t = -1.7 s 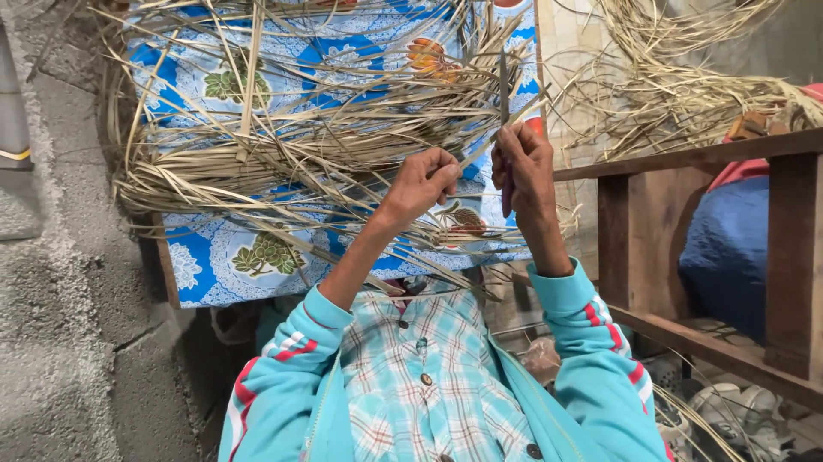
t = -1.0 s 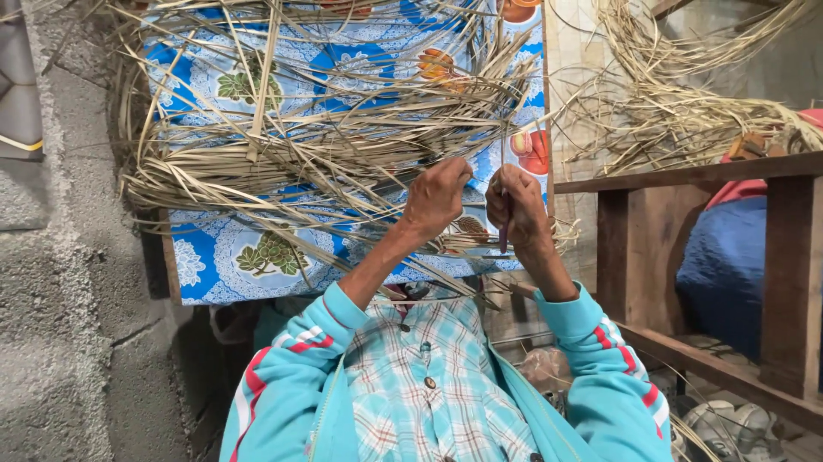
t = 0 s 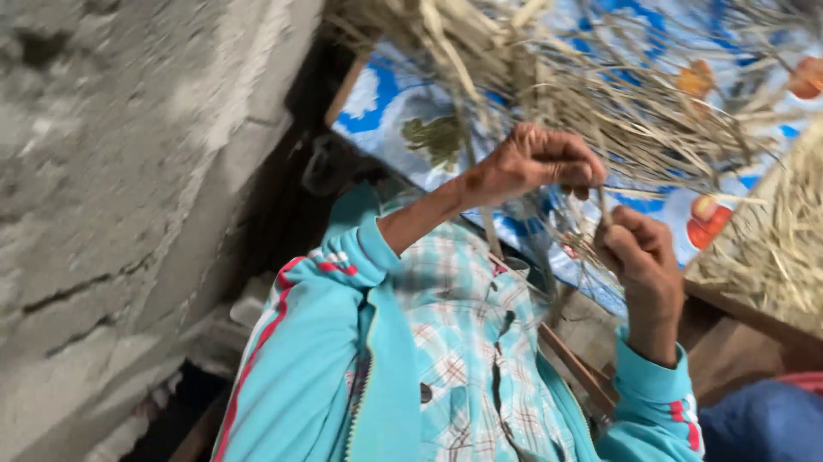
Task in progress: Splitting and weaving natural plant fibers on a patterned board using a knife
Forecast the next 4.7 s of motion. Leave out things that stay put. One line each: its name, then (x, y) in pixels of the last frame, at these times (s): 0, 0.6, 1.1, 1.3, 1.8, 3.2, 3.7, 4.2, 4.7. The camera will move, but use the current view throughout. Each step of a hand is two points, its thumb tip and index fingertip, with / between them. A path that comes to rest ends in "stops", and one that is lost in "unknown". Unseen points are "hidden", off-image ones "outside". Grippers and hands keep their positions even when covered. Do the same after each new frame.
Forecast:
purple-handled knife: (603, 218) (516, 214) (593, 168) (616, 160) (621, 157) (639, 168) stops
long dried fiber strip: (601, 199) (506, 208) (513, 165) (521, 174) (372, 203) (548, 214) (635, 191) (663, 187) (621, 241)
left hand: (593, 181)/(606, 180) (491, 214)/(510, 196) (459, 161)/(455, 152) (476, 175)/(461, 162) (297, 202)/(303, 202) (532, 213)/(526, 208) (616, 145)/(618, 147) (609, 117)/(621, 118) (630, 251)/(620, 266)
right hand: (602, 227)/(608, 254) (507, 227)/(526, 234) (591, 180)/(599, 188) (621, 168)/(622, 177) (629, 172)/(624, 173) (603, 157)/(610, 158) (659, 204)/(645, 212) (795, 275)/(767, 246) (630, 246)/(619, 242)

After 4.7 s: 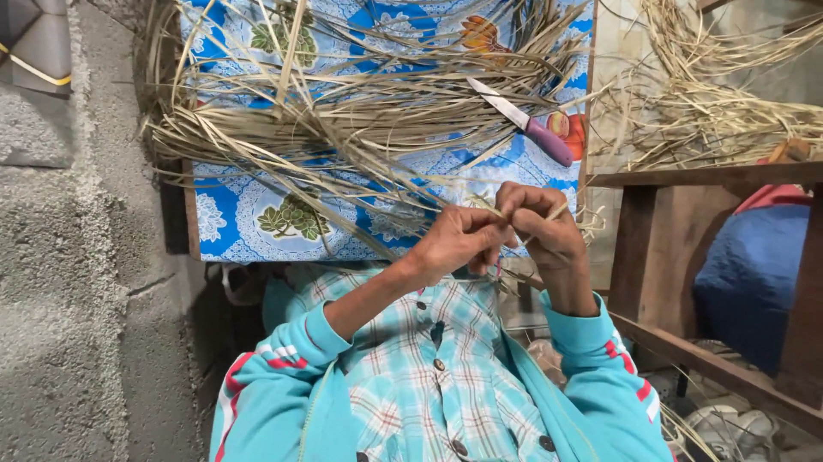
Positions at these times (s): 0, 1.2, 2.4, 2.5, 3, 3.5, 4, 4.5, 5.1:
long dried fiber strip: (504, 217) (510, 222) (512, 258) (490, 242) (486, 239) hidden hidden hidden hidden
left hand: (511, 226)/(511, 241) (423, 277)/(431, 282) (490, 268)/(491, 268) (491, 255)/(488, 259) (471, 242)/(469, 247) (472, 241)/(469, 239) (471, 242)/(470, 238) (474, 244)/(490, 233) (477, 235)/(471, 233)
right hand: (515, 218)/(507, 216) (673, 130)/(665, 130) (516, 273)/(501, 232) (495, 263)/(482, 241) (496, 242)/(495, 243) (505, 242)/(490, 233) (503, 242)/(502, 222) (491, 253)/(482, 246) (492, 245)/(489, 244)

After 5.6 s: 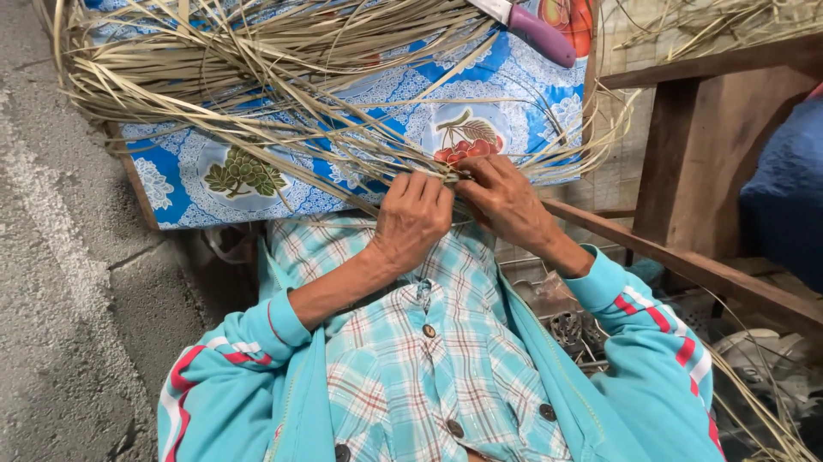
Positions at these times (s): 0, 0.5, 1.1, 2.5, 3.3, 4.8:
partly woven bunch of fiber strips: (450, 175) (429, 176) (426, 171) (420, 162) (416, 166) (424, 156)
left hand: (437, 189)/(436, 199) (416, 192)/(414, 190) (415, 181)/(414, 186) (425, 176)/(422, 176) (415, 174)/(426, 169) (429, 169)/(427, 168)
right hand: (460, 189)/(456, 187) (444, 191)/(439, 186) (447, 171)/(443, 169) (427, 169)/(421, 159) (430, 186)/(430, 187) (435, 163)/(435, 151)

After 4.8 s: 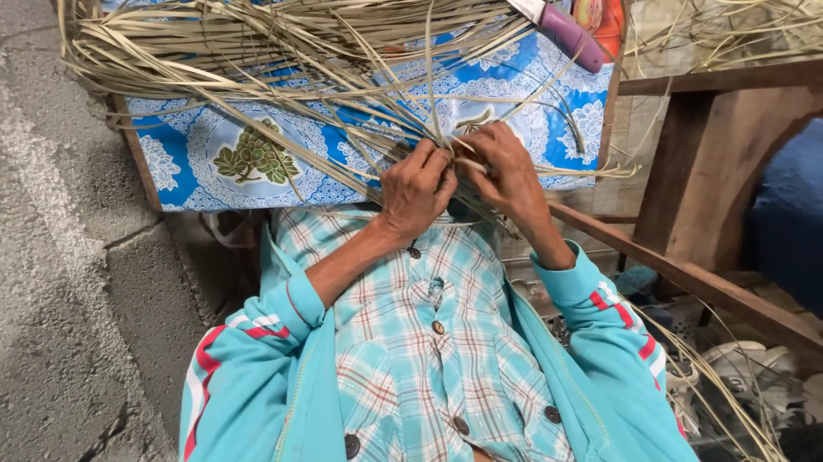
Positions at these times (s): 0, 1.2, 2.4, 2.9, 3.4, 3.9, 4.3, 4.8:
partly woven bunch of fiber strips: (453, 154) (457, 153) (460, 151) (464, 155) (464, 168) (447, 163) (445, 150) (434, 158)
left hand: (449, 166)/(448, 165) (448, 161)/(449, 158) (453, 160)/(451, 163) (449, 150)/(448, 158) (455, 167)/(456, 158) (439, 140)/(432, 152) (438, 146)/(437, 145) (341, 52)/(323, 50)
right hand: (458, 160)/(458, 148) (466, 169)/(468, 170) (468, 161)/(466, 152) (471, 179)/(477, 181) (556, 252)/(555, 254) outside (446, 167)/(449, 156) (443, 161)/(446, 152)

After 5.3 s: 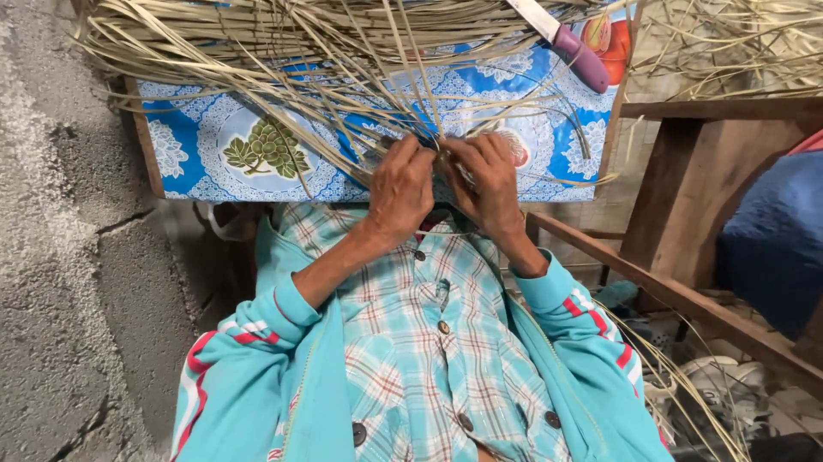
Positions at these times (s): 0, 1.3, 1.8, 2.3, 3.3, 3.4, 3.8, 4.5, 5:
partly woven bunch of fiber strips: (438, 150) (445, 156) (444, 158) (449, 161) (462, 175) stops
long dried fiber strip: hidden hidden hidden hidden (467, 99) (541, 103) (534, 62) (567, 78) (520, 105)
left hand: (428, 161)/(433, 163) (436, 157)/(438, 161) (436, 156)/(436, 159) (440, 146)/(427, 167) (372, 11)/outside (385, 18)/outside (523, 120)/(498, 74) (466, 46)/(480, 36) (517, 126)/(530, 153)
right hand: (443, 160)/(437, 142) (449, 164)/(446, 173) (522, 154)/(512, 157) (684, 32)/(782, 5) (519, 108)/(519, 110) (522, 107)/(520, 106) (540, 106)/(536, 110) (702, 108)/(700, 104) (527, 117)/(511, 106)

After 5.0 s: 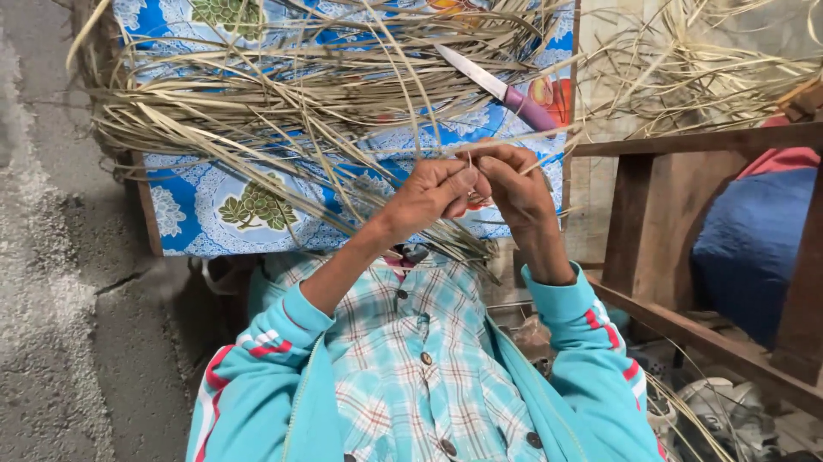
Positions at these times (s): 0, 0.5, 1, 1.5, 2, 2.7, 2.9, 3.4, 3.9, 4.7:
long dried fiber strip: (473, 154) (496, 129) (538, 149) (549, 154) (512, 144) (482, 193) (479, 196) (476, 197) (506, 193) (398, 282)
left hand: (471, 171)/(486, 193) (462, 173)/(471, 174) (455, 182)/(449, 189) (431, 182)/(434, 191) (462, 182)/(462, 183) (468, 201)/(474, 202) (451, 203)/(455, 209) (392, 225)/(401, 242) (414, 239)/(408, 247) (345, 318)/(369, 312)
right hand: (480, 163)/(466, 155) (554, 124)/(543, 125) (676, 89)/(669, 98) (699, 84)/(699, 97) (584, 142)/(574, 144) (499, 178)/(488, 169) (504, 183)/(493, 184) (559, 135)/(543, 128) (632, 124)/(622, 132) (509, 225)/(506, 267)

